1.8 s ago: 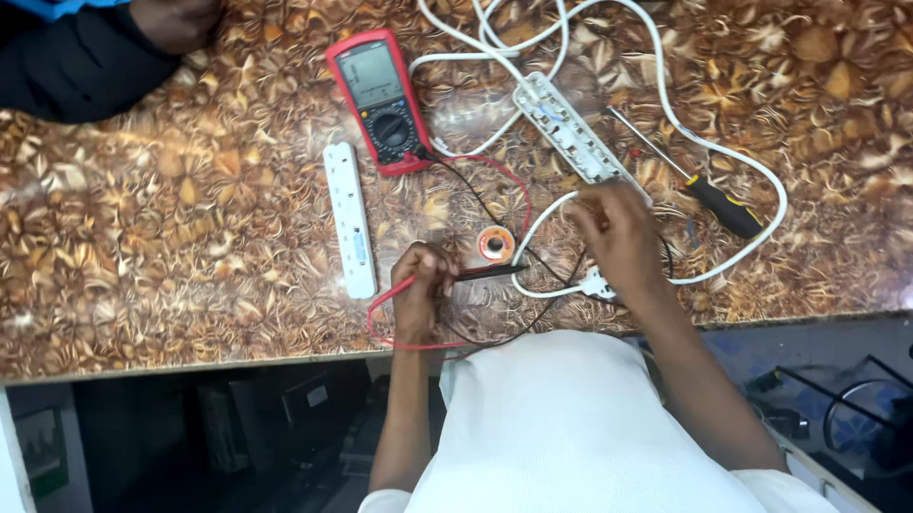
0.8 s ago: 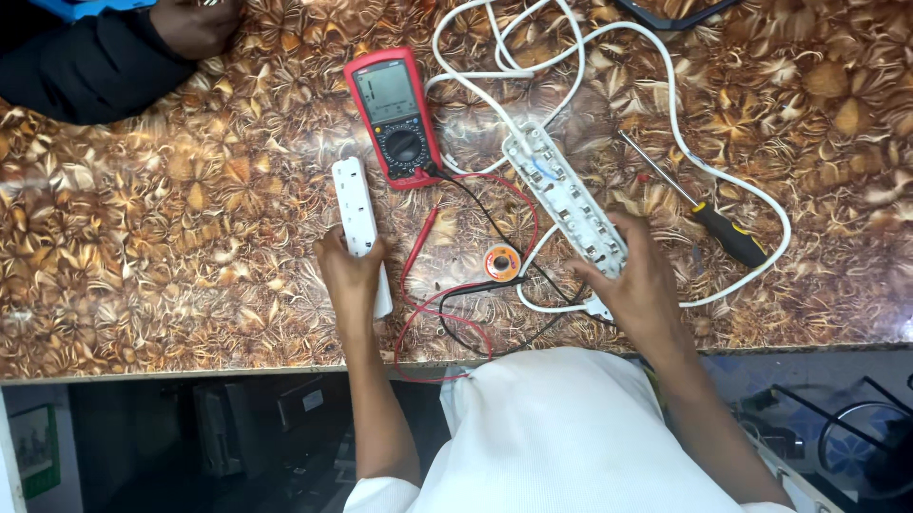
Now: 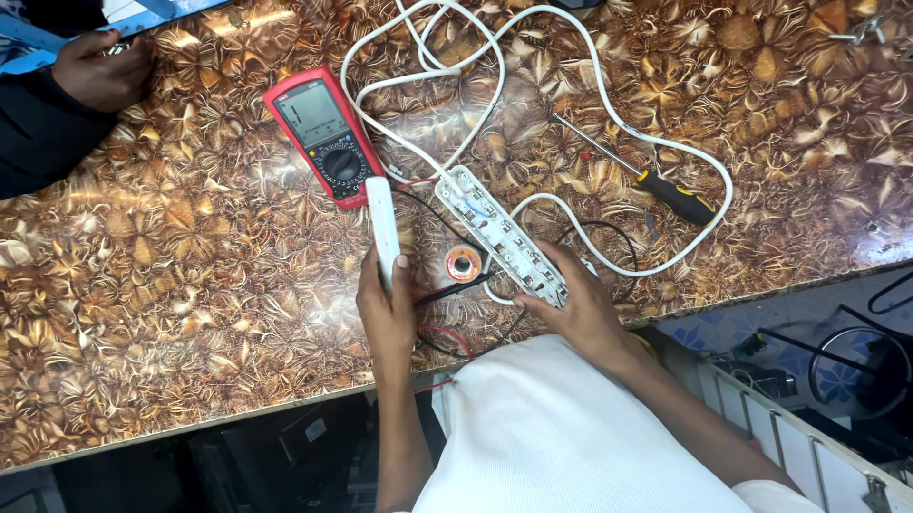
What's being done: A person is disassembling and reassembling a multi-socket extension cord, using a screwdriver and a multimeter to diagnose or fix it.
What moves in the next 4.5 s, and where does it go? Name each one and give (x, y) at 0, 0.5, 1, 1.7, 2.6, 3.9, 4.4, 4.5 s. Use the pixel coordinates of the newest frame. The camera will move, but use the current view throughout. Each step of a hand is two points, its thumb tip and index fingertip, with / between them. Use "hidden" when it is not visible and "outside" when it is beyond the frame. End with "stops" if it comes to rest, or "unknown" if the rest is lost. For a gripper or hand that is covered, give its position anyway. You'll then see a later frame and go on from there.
white power strip top cover: (385, 239) (390, 249) (412, 262) (483, 270) (476, 294) (493, 298) (510, 309) (509, 318)
white power strip base with cord: (501, 237) (498, 243) (501, 241) (488, 246) stops
small red plastic indicator lens: (586, 154) (586, 154) (586, 154) (586, 154) hidden (551, 216) (555, 256) (563, 285)
left hand: (396, 253)/(381, 235) (407, 264)/(371, 252) (428, 286)/(392, 255) (506, 290)/(481, 248) (449, 299)/(500, 278) (482, 303)/(517, 260) (491, 338)/(521, 260) (496, 350)/(521, 276)
right hand: (521, 302)/(537, 242) (522, 304)/(531, 244) (524, 300)/(536, 244) (513, 285)/(516, 239) (587, 190)/(580, 184) (554, 229)/(552, 209) (560, 255)/(552, 253) (569, 287)/(563, 285)

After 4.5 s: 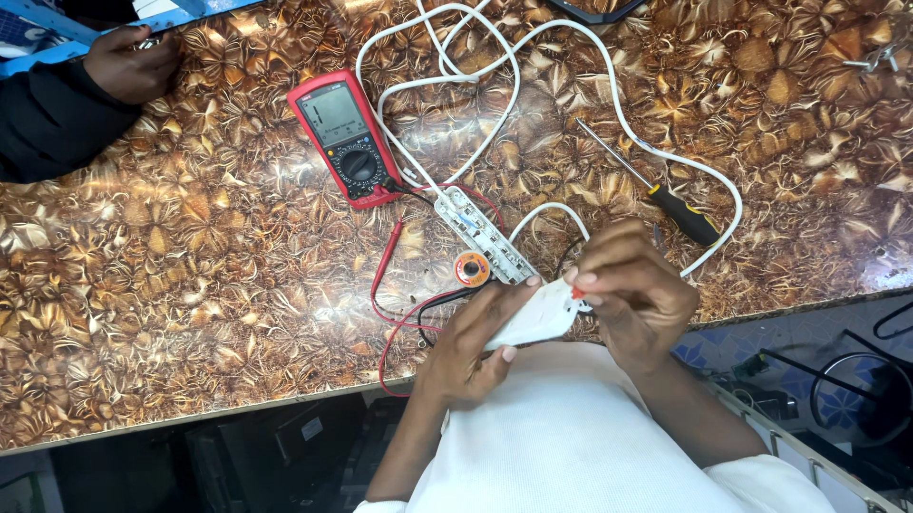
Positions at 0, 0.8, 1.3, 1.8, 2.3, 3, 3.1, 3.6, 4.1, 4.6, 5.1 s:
white power strip top cover: (522, 322) (514, 330) (503, 325) (507, 328) (516, 328) (505, 325) (506, 325) (507, 326) (509, 322) (511, 331) (536, 330)
small red plastic indicator lens: (578, 292) (604, 326) (605, 304) (610, 308) (615, 311) (615, 308) (617, 308) (615, 312) (614, 308) (622, 329) (595, 308)
left hand: (511, 352)/(538, 281) (520, 363)/(536, 295) (514, 345)/(526, 287) (514, 349)/(528, 292) (523, 352)/(534, 292) (515, 336)/(531, 293) (517, 336)/(534, 294) (518, 341)/(533, 294) (522, 337)/(533, 292) (520, 342)/(537, 310) (522, 358)/(537, 299)
right hand: (587, 293)/(581, 291) (613, 336)/(609, 327) (611, 312)/(610, 294) (614, 325)/(603, 306) (626, 315)/(621, 308) (624, 302)/(624, 297) (623, 302)/(626, 300) (619, 307)/(620, 302) (621, 308)/(604, 299) (625, 326)/(613, 332) (609, 318)/(601, 293)

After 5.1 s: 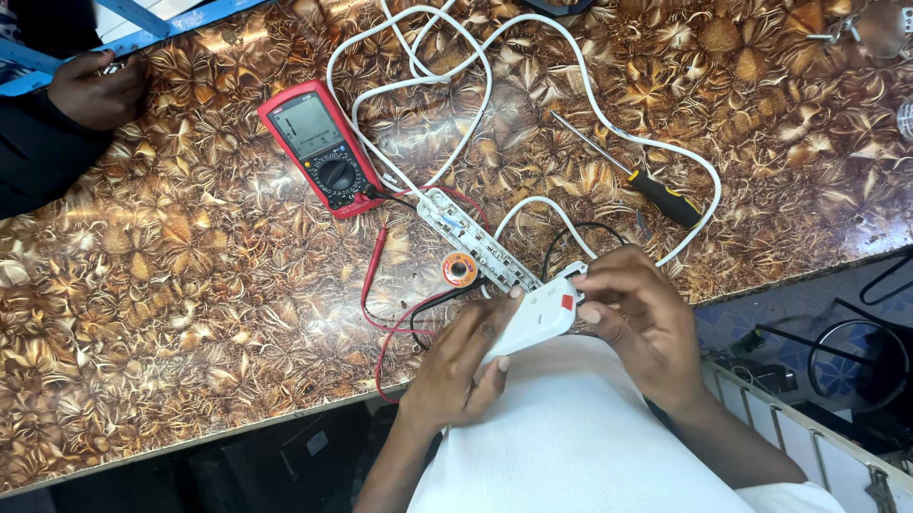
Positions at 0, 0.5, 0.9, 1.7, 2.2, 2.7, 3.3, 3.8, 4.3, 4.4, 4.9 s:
white power strip top cover: (516, 328) (525, 351) (527, 349) (544, 334) (531, 348) (529, 368) (546, 335) (532, 343) (518, 332) (513, 332) (508, 331)
small red plastic indicator lens: (568, 302) (566, 324) (562, 315) (575, 321) (583, 324) (599, 365) hidden hidden (618, 287) stops
left hand: (504, 357)/(516, 297) (499, 380)/(539, 328) (497, 371)/(541, 369) (520, 366)/(552, 314) (505, 370)/(543, 326) (510, 390)/(534, 335) (524, 366)/(546, 314) (521, 367)/(532, 308) (533, 360)/(529, 296) (534, 356)/(530, 291) (529, 346)/(527, 291)
right hand: (586, 310)/(577, 286) (565, 337)/(574, 321) (563, 331)/(568, 315) (584, 309)/(575, 286) (604, 330)/(564, 318) (615, 356)/(589, 361) (594, 301)/(594, 285) (608, 308)/(576, 291) (633, 290)/(628, 285) (623, 293)/(621, 292) (625, 285)/(623, 280)

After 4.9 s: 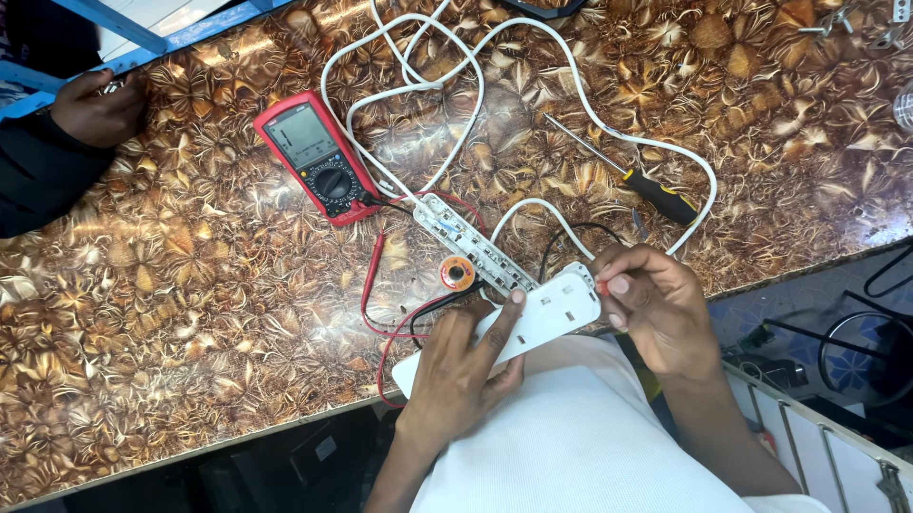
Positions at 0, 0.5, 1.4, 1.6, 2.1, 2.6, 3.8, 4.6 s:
small red plastic indicator lens: (603, 288) (601, 291) (598, 298) (595, 295) (598, 300) (598, 307) (607, 336) (593, 313)
left hand: (521, 350)/(516, 296) (519, 346)/(516, 297) (519, 350)/(518, 299) (519, 349)/(516, 297) (521, 353)/(518, 299) (521, 353)/(520, 302) (516, 363)/(524, 321) (516, 344)/(513, 305)
right hand: (613, 288)/(611, 282) (610, 288)/(604, 284) (604, 289)/(598, 289) (601, 287)/(594, 287) (605, 290)/(598, 287) (612, 299)/(599, 297) (610, 332)/(602, 307) (609, 298)/(595, 304)

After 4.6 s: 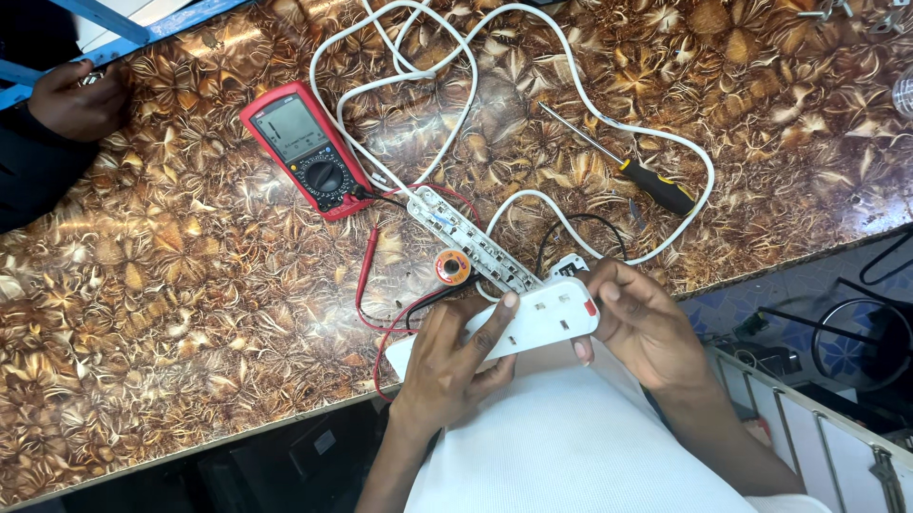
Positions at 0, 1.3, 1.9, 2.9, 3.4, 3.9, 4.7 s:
white power strip top cover: (494, 329) (446, 249) (483, 261) (477, 221) (461, 248) (466, 235) (459, 238)
white power strip base with cord: (479, 248) (479, 248) (479, 248) (467, 251) (463, 254) (463, 244) (457, 247)
left hand: (512, 340)/(508, 301) (449, 258)/(426, 234) (341, 264)/(349, 231) (406, 244)/(396, 216) (405, 224)/(411, 203) (375, 211)/(405, 188) (402, 218)/(422, 185)
right hand: (606, 293)/(592, 298) (487, 320)/(491, 238) (552, 261)/(515, 231) (509, 271)/(513, 213) (489, 292)/(494, 235) (499, 294)/(501, 225) (486, 290)/(481, 240)

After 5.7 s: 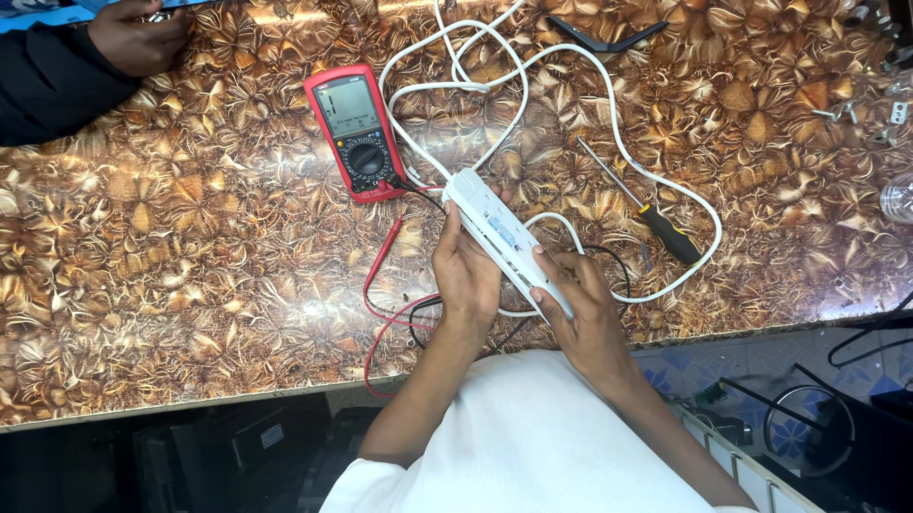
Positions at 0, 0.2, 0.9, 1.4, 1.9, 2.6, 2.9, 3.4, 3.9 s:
white power strip top cover: (509, 244) (512, 247) (507, 248) (510, 246) (508, 256) (507, 262) (512, 259) (519, 244) (512, 234)
left hand: (452, 206)/(474, 186) (453, 206)/(475, 187) (451, 206)/(474, 186) (463, 204)/(481, 190) (449, 212)/(477, 191) (492, 210)/(494, 192) (486, 195)/(493, 192) (444, 201)/(488, 185) (451, 198)/(488, 181)
right hand: (539, 291)/(534, 250) (540, 294)/(534, 253) (532, 306)/(529, 257) (531, 308)/(522, 262) (528, 324)/(550, 246) (550, 303)/(529, 282) (567, 292)/(551, 257) (572, 310)/(558, 267) (575, 311)/(560, 275)

